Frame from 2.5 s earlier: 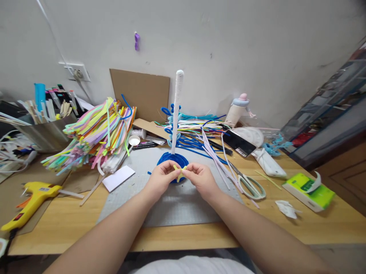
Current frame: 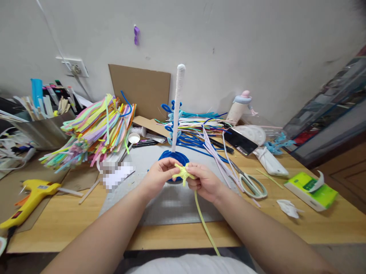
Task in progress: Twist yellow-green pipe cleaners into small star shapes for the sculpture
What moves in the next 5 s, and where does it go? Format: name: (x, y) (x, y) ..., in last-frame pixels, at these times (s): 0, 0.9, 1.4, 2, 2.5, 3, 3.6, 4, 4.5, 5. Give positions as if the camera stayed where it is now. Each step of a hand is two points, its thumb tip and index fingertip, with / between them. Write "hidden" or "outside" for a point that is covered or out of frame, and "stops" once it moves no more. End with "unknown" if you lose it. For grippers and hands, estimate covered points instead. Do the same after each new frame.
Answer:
left hand: (181, 168)/(181, 165) (183, 170)/(183, 165) (182, 168)/(182, 165) (182, 168)/(177, 165) (185, 172)/(183, 171) (186, 171)/(183, 169) (184, 175)/(180, 175) (182, 181)/(183, 182) (185, 173)/(178, 173) (184, 170)/(182, 170)
right hand: (186, 168)/(192, 172) (184, 167)/(190, 172) (186, 169)/(184, 170) (184, 168)/(185, 169) (184, 171)/(186, 174) (183, 167)/(186, 171) (185, 176)/(181, 179) (185, 177)/(183, 176) (183, 168)/(185, 170) (182, 170)/(184, 170)

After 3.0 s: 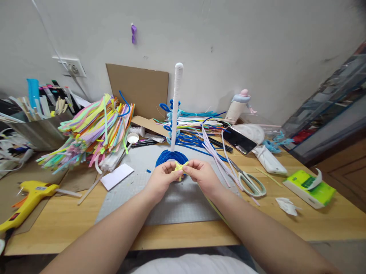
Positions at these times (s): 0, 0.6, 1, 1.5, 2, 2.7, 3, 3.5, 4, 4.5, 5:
yellow-green pipe cleaner star: (180, 168) (176, 170) (179, 178) (178, 168) (180, 170) (178, 168) (178, 165) (175, 169) (179, 175) (181, 167) (181, 174)
left hand: (185, 170)/(182, 169) (184, 175)/(180, 174) (181, 180)/(182, 181) (184, 173)/(177, 173) (183, 169)/(181, 169) (179, 167)/(177, 165) (183, 170)/(180, 166) (182, 171)/(179, 170) (181, 177)/(180, 174) (181, 168)/(180, 168) (184, 174)/(181, 171)
right hand: (182, 166)/(185, 171) (184, 175)/(180, 179) (184, 176)/(182, 175) (182, 168)/(184, 170) (182, 169)/(184, 170) (183, 171)/(182, 169) (183, 168)/(184, 168) (183, 176)/(180, 180) (185, 174)/(182, 173) (183, 166)/(185, 168) (183, 169)/(185, 172)

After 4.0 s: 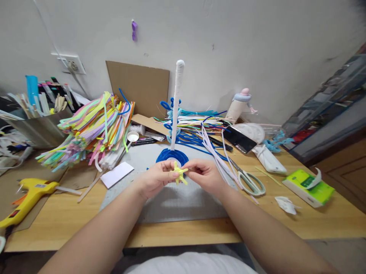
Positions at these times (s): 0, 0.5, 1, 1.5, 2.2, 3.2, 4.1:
yellow-green pipe cleaner star: (180, 174) (182, 165) (182, 172) (182, 174) (181, 171) (179, 165) (173, 175)
left hand: (181, 175)/(180, 173) (181, 166)/(180, 166) (184, 172)/(181, 170) (184, 173)/(178, 171) (186, 176)/(182, 169) (182, 168)/(176, 166) (181, 182)/(177, 179)
right hand: (185, 172)/(183, 171) (184, 164)/(185, 167) (183, 167)/(186, 170) (183, 169)/(187, 172) (181, 170)/(185, 172) (183, 165)/(184, 166) (182, 181)/(181, 183)

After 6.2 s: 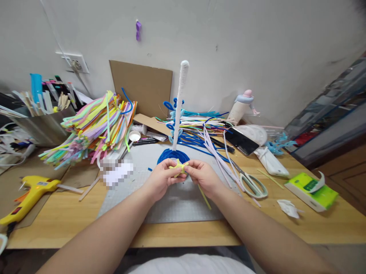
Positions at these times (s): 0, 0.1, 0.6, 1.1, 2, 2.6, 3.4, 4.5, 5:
yellow-green pipe cleaner star: (180, 167) (180, 166) (181, 171) (178, 166) (183, 172) (182, 168) (184, 169) (181, 160) (181, 158)
left hand: (184, 168)/(177, 167) (184, 168)/(180, 166) (183, 165)/(183, 167) (182, 164)/(180, 165) (184, 172)/(183, 172) (184, 166)/(180, 169) (175, 157)/(182, 167) (171, 156)/(168, 154) (182, 168)/(181, 165)
right hand: (184, 167)/(184, 168) (183, 167)/(184, 168) (184, 166)/(187, 169) (184, 166)/(187, 169) (186, 171)/(185, 169) (186, 165)/(188, 168) (188, 164)/(194, 168) (186, 160)/(188, 161) (187, 159)/(189, 160)

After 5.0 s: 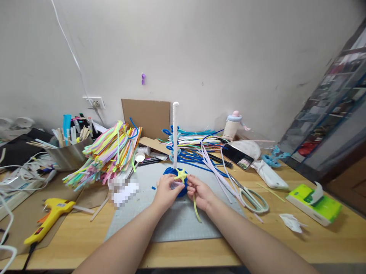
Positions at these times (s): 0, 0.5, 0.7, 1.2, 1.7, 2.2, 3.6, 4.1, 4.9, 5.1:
yellow-green pipe cleaner star: (182, 176) (182, 174) (181, 174) (175, 175) (178, 175) (178, 180) (177, 181) (179, 183) (176, 180) (174, 180)
right hand: (187, 176)/(189, 177) (186, 177)/(187, 178) (185, 178)/(187, 179) (178, 179)/(178, 181) (181, 178)/(182, 179) (182, 183)/(184, 184) (181, 182)/(180, 180) (182, 180)/(185, 184) (181, 180)/(182, 184) (179, 185)/(179, 190)

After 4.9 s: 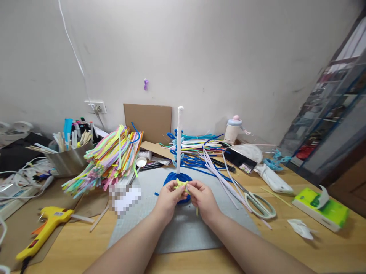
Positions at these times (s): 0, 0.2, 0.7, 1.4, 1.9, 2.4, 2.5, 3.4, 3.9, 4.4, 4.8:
yellow-green pipe cleaner star: (181, 185) (179, 184) (180, 206) (182, 190) (181, 188) (181, 185) (181, 185) (184, 192) stops
left hand: (187, 186)/(184, 186) (186, 185)/(182, 186) (183, 207)/(181, 204) (189, 192)/(184, 188) (183, 184)/(181, 185) (185, 186)/(181, 185) (187, 186)/(183, 185) (186, 192)/(184, 194) (188, 190)/(183, 189) (187, 190)/(186, 191) (184, 185)/(184, 186)
right hand: (187, 184)/(188, 188) (185, 190)/(184, 195) (183, 202)/(184, 202) (185, 187)/(185, 189) (187, 187)/(185, 187) (186, 186)/(186, 186) (186, 185)/(186, 187) (188, 191)/(186, 190) stops

